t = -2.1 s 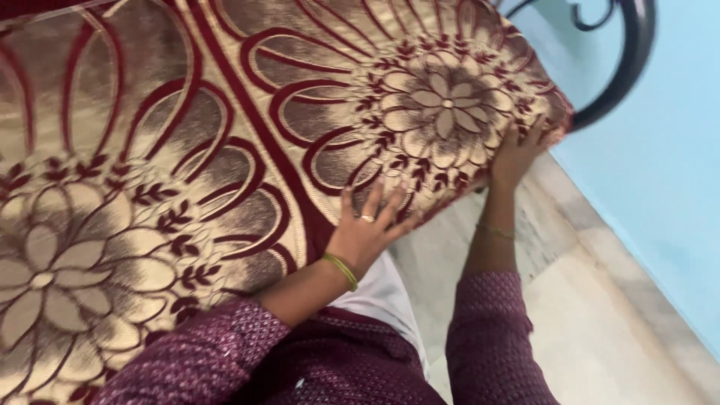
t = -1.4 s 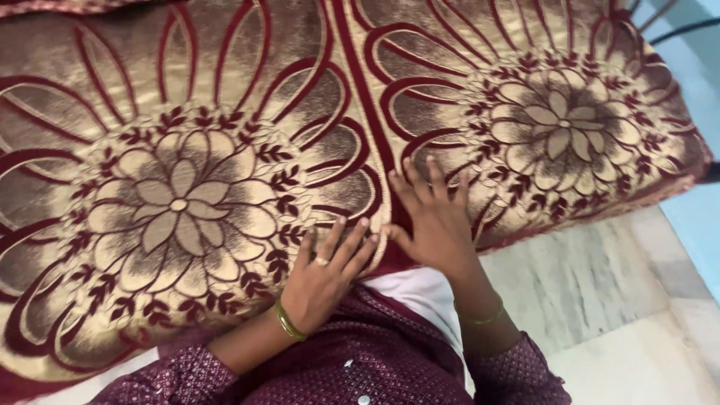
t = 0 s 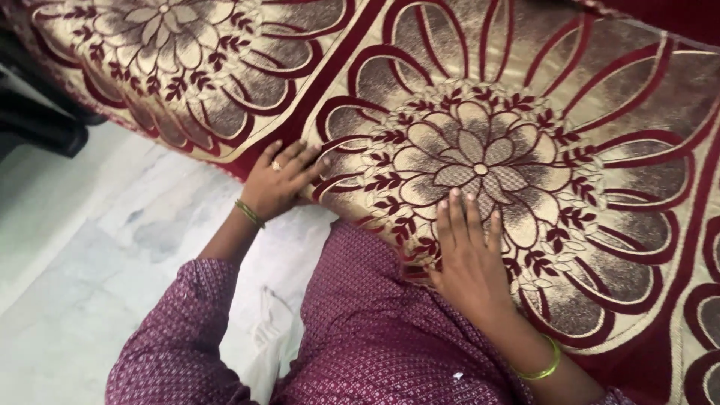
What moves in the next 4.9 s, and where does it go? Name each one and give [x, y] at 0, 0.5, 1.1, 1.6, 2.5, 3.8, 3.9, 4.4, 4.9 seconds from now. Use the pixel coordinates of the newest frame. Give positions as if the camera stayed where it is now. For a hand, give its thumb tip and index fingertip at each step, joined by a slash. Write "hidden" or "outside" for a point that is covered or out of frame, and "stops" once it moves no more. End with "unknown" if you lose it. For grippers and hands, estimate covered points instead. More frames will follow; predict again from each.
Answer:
maroon and gold floral sofa seat cover: [480, 169] [484, 168] [491, 167] [489, 174] [497, 177] [485, 189] [483, 194] [474, 196] [464, 192]
left hand: [319, 207]/[329, 159] [241, 130]/[204, 130] [195, 145]/[192, 147] [147, 118]/[149, 112] [90, 93]/[69, 87] [514, 14]/outside [519, 11]/outside [526, 15]/outside [529, 23]/[530, 3]
right hand: [423, 267]/[445, 199] [399, 266]/[433, 186] [403, 240]/[401, 174] [377, 227]/[362, 167] [333, 205]/[320, 153] [495, 50]/[521, 16] [509, 41]/[536, 10] [532, 35]/[543, 1] [652, 89]/[677, 61]

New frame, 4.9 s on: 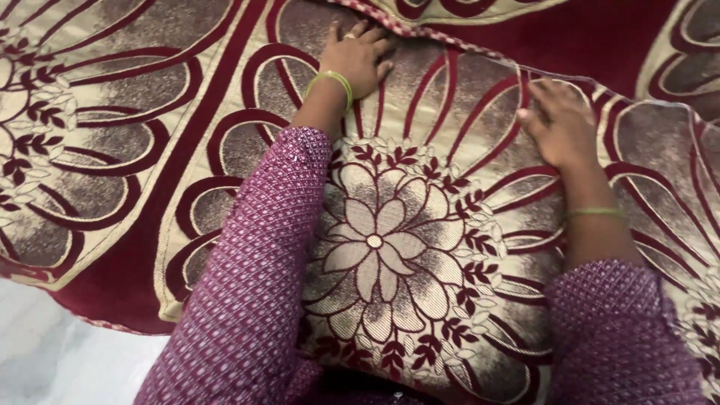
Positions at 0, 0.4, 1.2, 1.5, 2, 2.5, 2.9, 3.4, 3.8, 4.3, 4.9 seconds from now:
maroon and gold floral sofa seat cover: [375, 241] [334, 235] [329, 232] stops
maroon floral sofa backrest cover with checkered trim: [551, 25] [551, 25] [551, 25] [551, 25] [551, 25] [551, 25] [551, 25] [551, 25] [551, 25] [551, 25] [579, 60]
left hand: [393, 64]/[391, 42] [563, 133]/[554, 95] [564, 145]/[569, 106] [571, 156]/[578, 116] [573, 153]/[576, 110] [554, 117]/[538, 66] [562, 114]/[538, 58] [566, 108]/[535, 65] [564, 115]/[545, 66] [561, 116]/[561, 63] [559, 110]/[531, 77]
right hand: [519, 113]/[533, 83] [586, 112]/[605, 91] [594, 115]/[610, 95] [617, 105]/[617, 98] [621, 100]/[617, 94] [598, 124]/[591, 113] [592, 117]/[584, 113] [601, 133]/[596, 87] [593, 125]/[591, 98] [593, 120]/[602, 80] [590, 116]/[605, 90]

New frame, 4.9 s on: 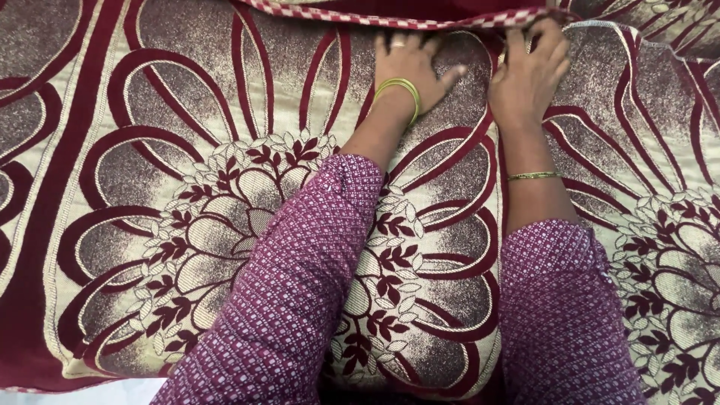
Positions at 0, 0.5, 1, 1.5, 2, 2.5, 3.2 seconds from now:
maroon floral sofa backrest cover with checkered trim: [472, 8] [479, 11] [487, 18] stops
left hand: [464, 66]/[433, 35] [468, 82]/[457, 32] [465, 31]/[458, 39] [441, 16]/[451, 46] [443, 25]/[438, 55] [442, 25]/[436, 56] [448, 29]/[458, 51]
right hand: [507, 66]/[516, 36] [507, 69]/[528, 55] [515, 74]/[527, 51] [533, 67]/[551, 74] [571, 68]/[581, 60] [576, 67]/[613, 59] [627, 64]/[654, 32]

